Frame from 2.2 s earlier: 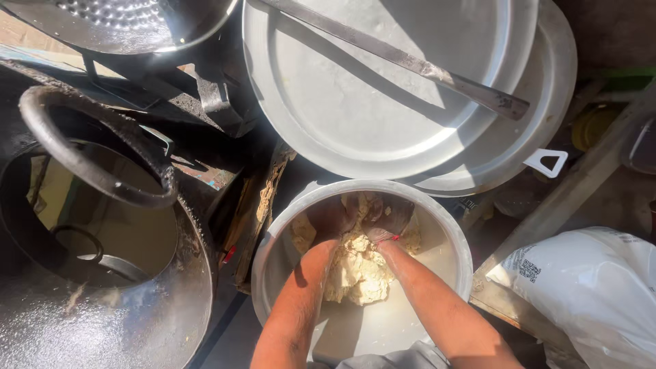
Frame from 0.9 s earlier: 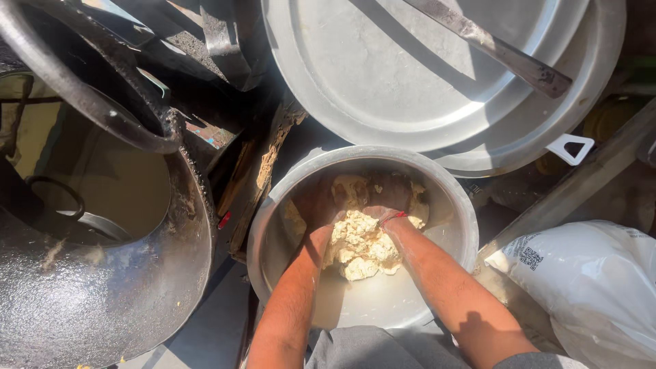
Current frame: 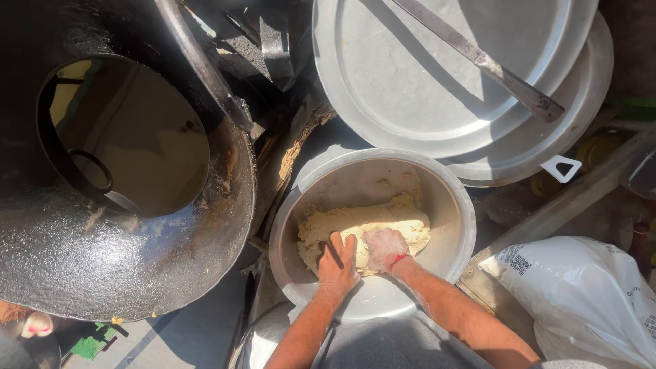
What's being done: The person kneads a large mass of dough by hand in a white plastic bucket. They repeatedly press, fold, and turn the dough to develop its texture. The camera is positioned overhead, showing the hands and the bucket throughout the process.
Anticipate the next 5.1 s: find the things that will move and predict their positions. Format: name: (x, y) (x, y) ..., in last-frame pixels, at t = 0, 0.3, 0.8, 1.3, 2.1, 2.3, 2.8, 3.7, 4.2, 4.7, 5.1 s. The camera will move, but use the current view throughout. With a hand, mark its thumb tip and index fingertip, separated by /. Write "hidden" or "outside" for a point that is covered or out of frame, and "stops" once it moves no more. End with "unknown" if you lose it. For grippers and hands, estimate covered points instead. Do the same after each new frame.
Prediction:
pale dough mass: (364, 234) (363, 229) (360, 213) (362, 217) (364, 244) (361, 248) (369, 248) (362, 244) (360, 248) (356, 234) (358, 236)
left hand: (352, 274)/(351, 246) (349, 247)/(346, 211) (364, 188)/(348, 182) (356, 192)/(361, 165) (340, 191)/(328, 191) (345, 190)/(334, 192) (333, 219)/(329, 227) (362, 196)/(356, 194) (359, 280)/(356, 267) (370, 249)/(366, 232) (367, 188)/(361, 183)
right hand: (377, 256)/(371, 247) (369, 232)/(375, 219) (366, 190)/(378, 195) (371, 188)/(379, 197) (383, 168)/(390, 171) (381, 169)/(388, 170) (409, 220)/(403, 211) (356, 187)/(370, 173) (365, 257)/(368, 253) (375, 235)/(375, 226) (375, 190)/(379, 192)

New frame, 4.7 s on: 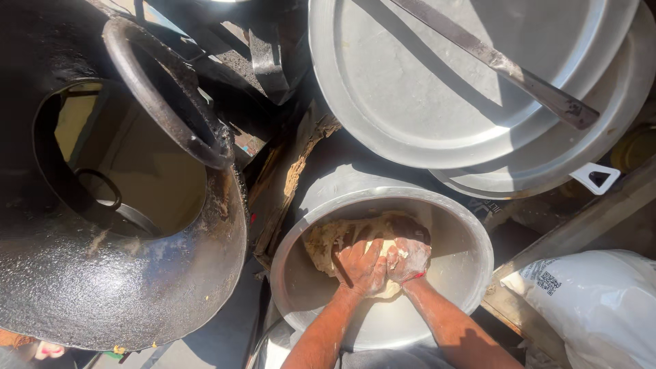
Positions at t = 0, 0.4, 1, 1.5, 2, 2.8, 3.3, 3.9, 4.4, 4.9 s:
pale dough mass: (367, 246) (369, 247) (353, 254) (359, 256) (357, 265) (358, 250) (365, 244) (337, 213) (364, 231) (370, 245)
left hand: (382, 262)/(377, 243) (376, 198)/(371, 191) (349, 253)/(347, 232) (350, 216)/(342, 202) (354, 272)/(346, 254) (327, 216)/(324, 221) (367, 196)/(362, 185) (368, 291)/(369, 286) (319, 200)/(299, 206) (325, 200)/(310, 201)
right hand: (387, 246)/(387, 236) (385, 198)/(390, 200) (358, 264)/(366, 238) (363, 212)/(371, 211) (364, 251)/(372, 253) (366, 237)/(368, 232) (369, 207)/(368, 202) (373, 234)/(363, 227) (343, 203)/(355, 206) (347, 179)/(359, 169)

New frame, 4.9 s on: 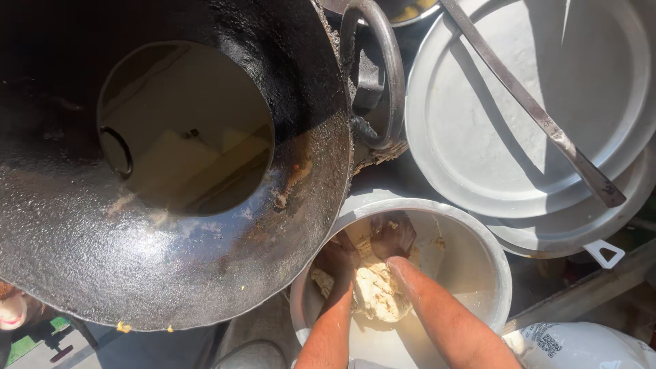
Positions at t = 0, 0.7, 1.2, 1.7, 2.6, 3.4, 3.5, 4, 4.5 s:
pale dough mass: (375, 282) (375, 296) (367, 296) (375, 277) (367, 274) (353, 247) (354, 254) (356, 285) (362, 295)
left hand: (339, 228)/(321, 226) (375, 306)/(365, 285) (356, 258)/(351, 241) (378, 250)/(366, 222) (354, 300)/(360, 262) (332, 217)/(326, 214) (333, 221)/(325, 218) (342, 222)/(330, 215) (355, 281)/(336, 262)
right hand: (369, 213)/(380, 206) (379, 314)/(385, 283) (362, 278)/(371, 278) (377, 269)/(384, 244) (374, 296)/(375, 275) (355, 219)/(365, 228) (370, 208)/(385, 211) (390, 201)/(395, 205) (387, 279)/(380, 282)

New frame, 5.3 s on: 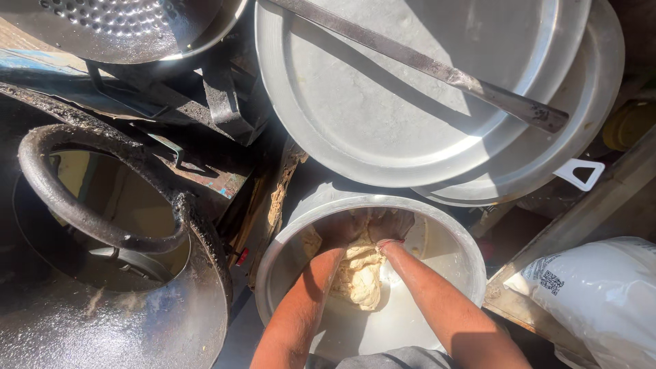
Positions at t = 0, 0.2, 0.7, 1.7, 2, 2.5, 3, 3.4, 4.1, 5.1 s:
pale dough mass: (359, 269) (360, 260) (344, 287) (348, 251) (334, 227) (358, 254) (351, 283) (353, 285) (359, 256) (366, 267)
left hand: (366, 216)/(362, 203) (367, 190)/(353, 188) (341, 283)/(334, 266) (361, 208)/(353, 196) (316, 228)/(312, 222) (327, 233)/(323, 227) (321, 264)/(317, 248) (372, 290)/(362, 267) (345, 197)/(337, 190) (345, 237)/(334, 227)
right hand: (368, 194)/(384, 187) (372, 177)/(387, 165) (347, 304)/(339, 277) (373, 211)/(373, 215) (345, 214)/(349, 218) (355, 205)/(369, 195) (380, 263)/(375, 264) (368, 285)/(371, 263) (356, 187)/(362, 194) (359, 229)/(368, 213)

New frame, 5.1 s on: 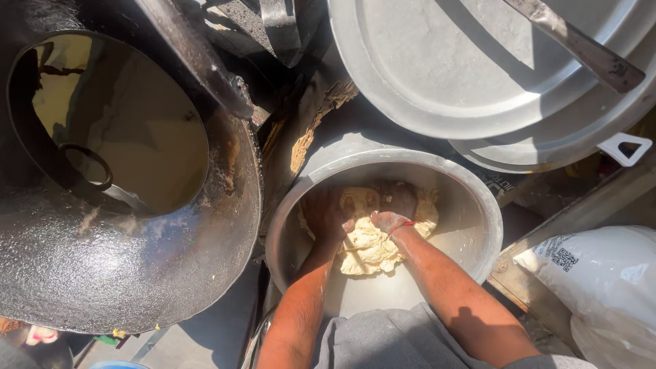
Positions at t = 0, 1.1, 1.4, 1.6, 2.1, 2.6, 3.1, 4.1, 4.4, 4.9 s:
pale dough mass: (369, 234) (371, 235) (373, 230) (372, 230) (366, 256) stops
left hand: (352, 202)/(342, 190) (356, 261)/(350, 217) (349, 213)/(343, 225) (350, 213)/(346, 227) (377, 219)/(365, 195) (394, 231)/(384, 198) (352, 194)/(376, 183) (387, 237)/(389, 216) (317, 241)/(314, 219) (295, 252)/(283, 238)
right hand: (364, 198)/(374, 184) (367, 245)/(365, 217) (410, 191)/(409, 197) (402, 188)/(405, 196) (389, 225)/(389, 186) (361, 225)/(364, 197) (409, 189)/(371, 174) (380, 179)/(390, 159) (363, 123)/(367, 118) (337, 140)/(354, 122)

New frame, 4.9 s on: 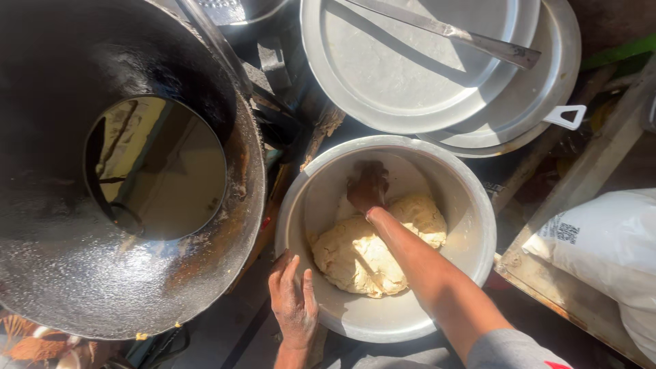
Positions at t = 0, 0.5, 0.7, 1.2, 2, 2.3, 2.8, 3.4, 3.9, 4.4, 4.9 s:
pale dough mass: (373, 249) (373, 249) (373, 249) (373, 249) (373, 249) (373, 249) (351, 236) (350, 229) (353, 248) (355, 231) (377, 238)
deep silver-white mixing pot: (385, 238) (378, 235) (378, 237) (402, 239) (383, 231) (386, 236) stops
left hand: (307, 271)/(294, 255) (301, 269)/(287, 254) (312, 261)/(291, 241) (319, 213)/(317, 191) (342, 147)/(351, 118) (349, 182)/(346, 159) (336, 218)/(314, 206) (355, 227)/(322, 213) (343, 252)/(345, 249) (389, 240)/(384, 227) (386, 209)/(381, 203)
right hand: (339, 180)/(352, 164) (307, 311)/(307, 281) (455, 255)/(462, 223) (475, 288)/(459, 274) (379, 318)/(367, 305) (375, 317)/(369, 285) (340, 166)/(355, 159) (327, 173)/(335, 156) (384, 221)/(378, 224) (387, 234)/(391, 221) (386, 180)/(399, 173)

